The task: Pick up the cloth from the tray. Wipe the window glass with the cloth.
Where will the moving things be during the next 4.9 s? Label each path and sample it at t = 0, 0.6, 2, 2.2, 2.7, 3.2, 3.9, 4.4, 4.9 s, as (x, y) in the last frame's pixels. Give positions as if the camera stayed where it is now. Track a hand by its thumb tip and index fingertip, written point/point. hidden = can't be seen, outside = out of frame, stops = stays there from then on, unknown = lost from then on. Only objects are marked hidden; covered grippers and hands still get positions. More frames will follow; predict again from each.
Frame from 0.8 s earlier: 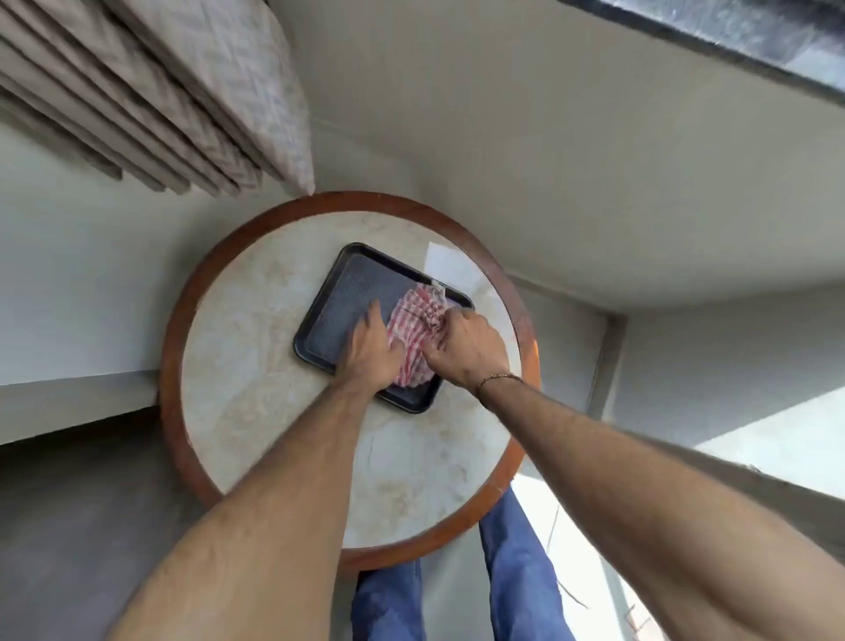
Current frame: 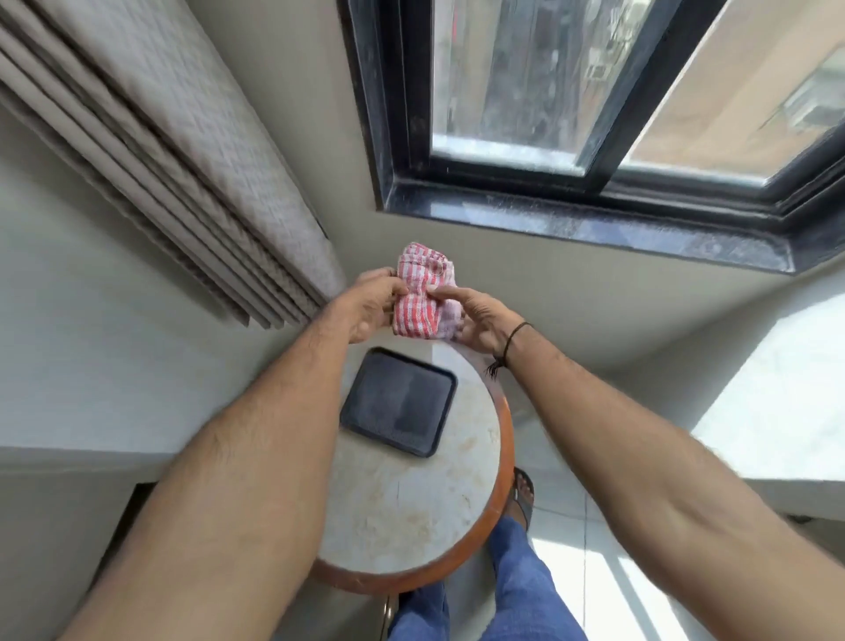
red and white checked cloth: (424, 292) outside outside hidden outside outside outside hidden hidden
left hand: (406, 295)/(417, 282) outside unknown
right hand: (425, 295)/(423, 297) outside outside unknown

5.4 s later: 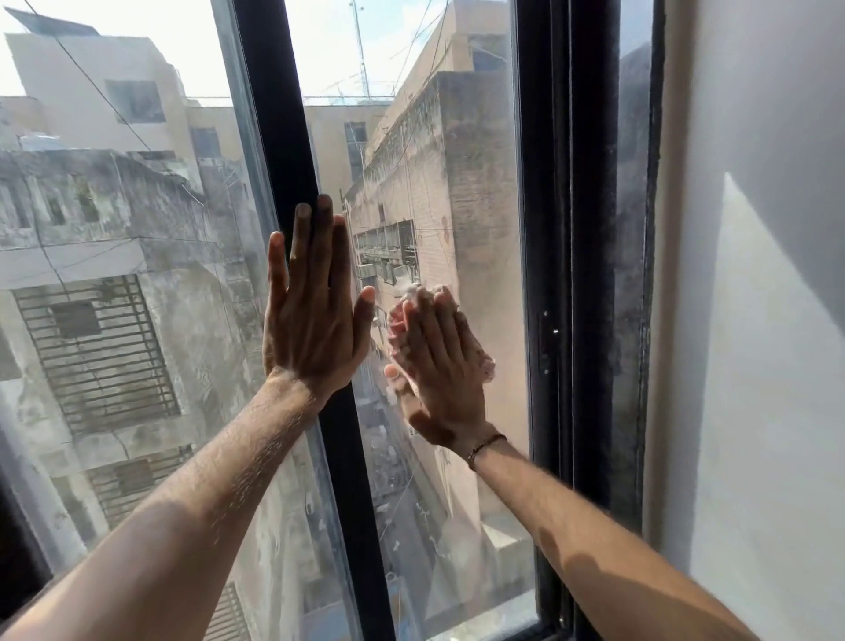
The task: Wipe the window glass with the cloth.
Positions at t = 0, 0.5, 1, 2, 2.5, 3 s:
red and white checked cloth: (433, 337) (417, 353) (421, 359) (430, 284) (480, 323) (395, 464)
left hand: (366, 279)/(331, 210) (362, 280)/(328, 214) (357, 279)/(326, 214) (365, 285)/(326, 220) (367, 288)/(330, 226) (356, 438)/(379, 453)
right hand: (392, 360)/(411, 301) (387, 390)/(401, 326) (390, 395)/(391, 332) (409, 306)/(410, 252) (456, 319)/(477, 280) (406, 409)/(366, 420)

